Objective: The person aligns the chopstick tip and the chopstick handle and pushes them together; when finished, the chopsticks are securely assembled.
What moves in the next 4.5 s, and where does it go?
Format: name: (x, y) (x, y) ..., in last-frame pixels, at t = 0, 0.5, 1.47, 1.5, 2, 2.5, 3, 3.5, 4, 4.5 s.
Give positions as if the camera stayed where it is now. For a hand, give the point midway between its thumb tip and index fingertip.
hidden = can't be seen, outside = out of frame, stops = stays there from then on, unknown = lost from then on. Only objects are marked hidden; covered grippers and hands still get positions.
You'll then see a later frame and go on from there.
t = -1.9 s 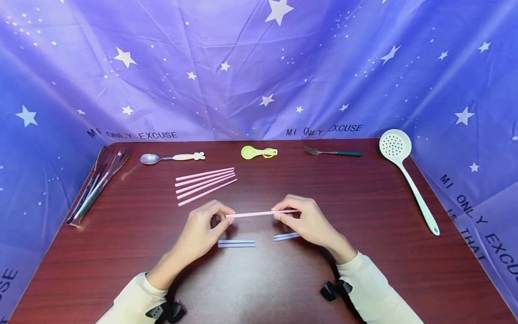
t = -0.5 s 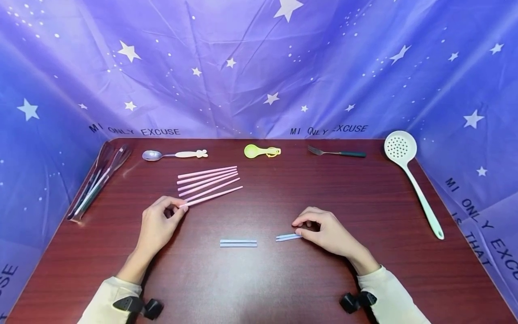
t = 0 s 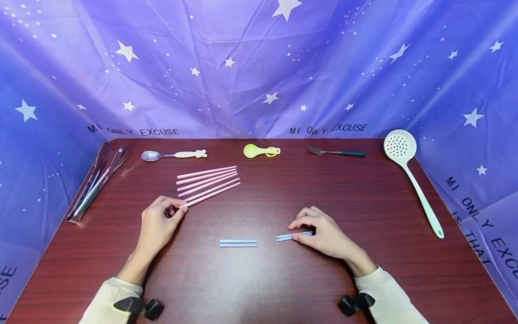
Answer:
blue chopstick handle: (239, 240) (239, 240) (239, 240) (239, 240) (238, 241) (239, 242) (240, 226) (244, 218) stops
blue chopstick tip: (294, 234) (294, 234) (294, 234) (294, 234) (294, 235) (296, 234) (298, 227) (286, 218) (283, 219) (282, 219)
left hand: (187, 207) (188, 207) (246, 239) (246, 240) (247, 246) (247, 245) (249, 229) (252, 220) (255, 222) (256, 223)
right hand: (294, 235) (294, 237) (293, 238) (293, 238) (294, 238) (295, 237) (297, 230) (285, 221) stops

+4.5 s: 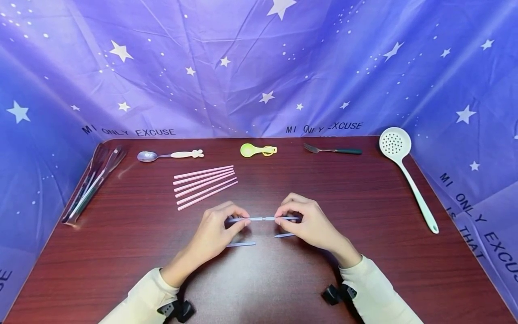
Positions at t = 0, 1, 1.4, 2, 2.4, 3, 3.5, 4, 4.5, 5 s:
blue chopstick handle: (245, 219) (249, 221) (250, 221) (248, 221) (238, 222) (206, 211) (196, 207) stops
blue chopstick tip: (279, 218) (279, 219) (279, 219) (280, 219) (275, 218) (240, 202) (226, 194) stops
left hand: (253, 222) (256, 224) (256, 224) (254, 225) (233, 226) (197, 217) (189, 213) (190, 213) (191, 211) (234, 231)
right hand: (279, 222) (275, 223) (273, 224) (275, 223) (277, 222) (287, 226) (294, 236) stops

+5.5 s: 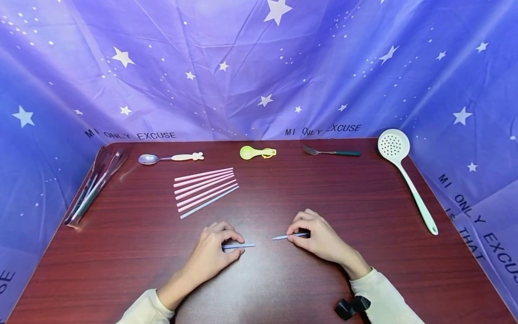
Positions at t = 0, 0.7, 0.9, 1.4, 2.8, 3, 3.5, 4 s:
blue chopstick handle: (236, 246) (235, 241) (237, 230) (244, 220) (248, 220) (249, 220) (248, 220) (229, 220)
blue chopstick tip: (291, 236) (290, 233) (289, 228) (284, 217) (281, 219) (282, 219) (280, 218) (266, 216)
left hand: (247, 249) (245, 243) (246, 232) (253, 222) (255, 222) (255, 222) (254, 222) (224, 223)
right hand: (292, 239) (291, 236) (290, 231) (287, 221) (279, 223) (279, 222) (276, 222) (270, 220)

